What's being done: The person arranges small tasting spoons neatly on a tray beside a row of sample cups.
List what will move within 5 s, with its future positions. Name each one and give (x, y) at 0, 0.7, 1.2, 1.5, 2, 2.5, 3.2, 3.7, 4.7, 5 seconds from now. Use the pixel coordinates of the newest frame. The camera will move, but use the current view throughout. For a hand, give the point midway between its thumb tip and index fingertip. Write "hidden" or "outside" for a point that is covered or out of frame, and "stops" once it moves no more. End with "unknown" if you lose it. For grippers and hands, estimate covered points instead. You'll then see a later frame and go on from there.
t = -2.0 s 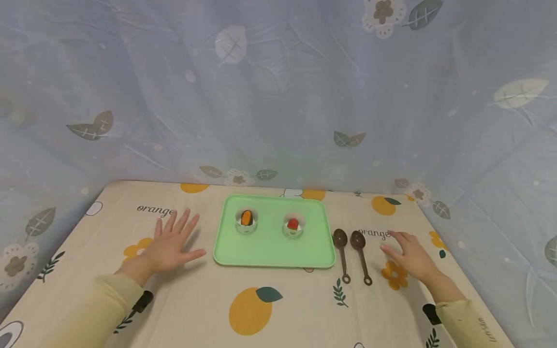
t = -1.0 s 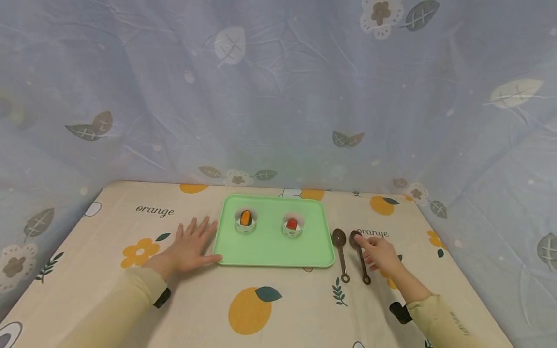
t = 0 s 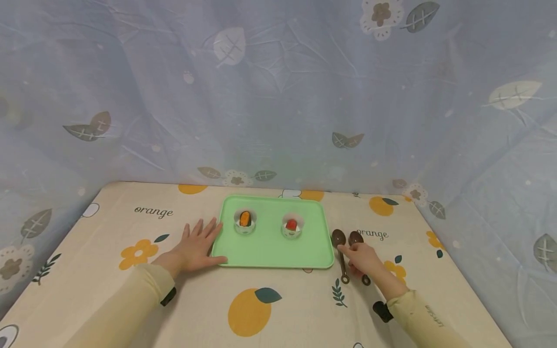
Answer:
small brown spoon: (341, 254) (341, 254) (340, 254) (341, 254) (342, 251) (342, 246) (334, 241) (325, 235) (300, 228) (294, 227)
right hand: (332, 249) (331, 252) (329, 252) (330, 251) (331, 248) (330, 243) (322, 237) (313, 231) (290, 225) (284, 225)

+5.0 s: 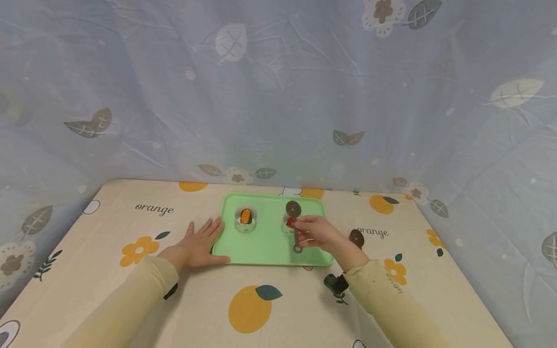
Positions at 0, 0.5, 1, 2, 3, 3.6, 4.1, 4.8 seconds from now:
small brown spoon: (295, 225) (282, 226) (276, 227) (269, 231) (264, 236) stops
right hand: (285, 223) (272, 222) (266, 225) (260, 229) (256, 233) stops

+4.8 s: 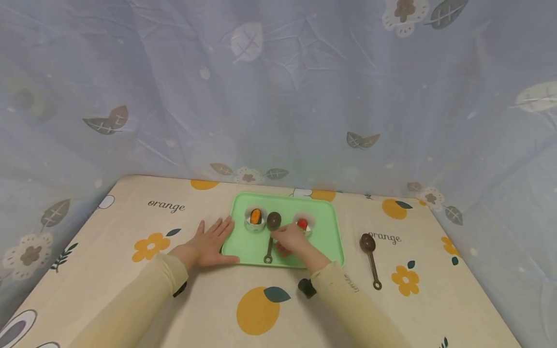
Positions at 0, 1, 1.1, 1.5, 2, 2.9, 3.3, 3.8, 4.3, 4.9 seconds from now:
right hand: (264, 234) (300, 216) (308, 216) (332, 221) (351, 228) (364, 241) (364, 245) (365, 251) (363, 253) (357, 256)

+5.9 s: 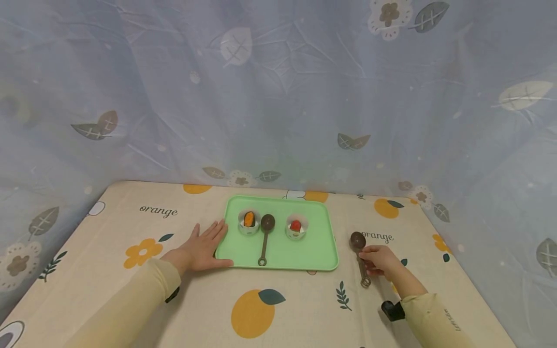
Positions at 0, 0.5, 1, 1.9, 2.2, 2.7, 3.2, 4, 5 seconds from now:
small brown spoon: (360, 257) (360, 255) (357, 251) (342, 244) (337, 243) (335, 242) (328, 237) (320, 238) (315, 242)
right hand: (348, 253) (346, 250) (343, 247) (329, 240) (324, 238) (322, 237) (318, 233) (310, 235) (306, 237)

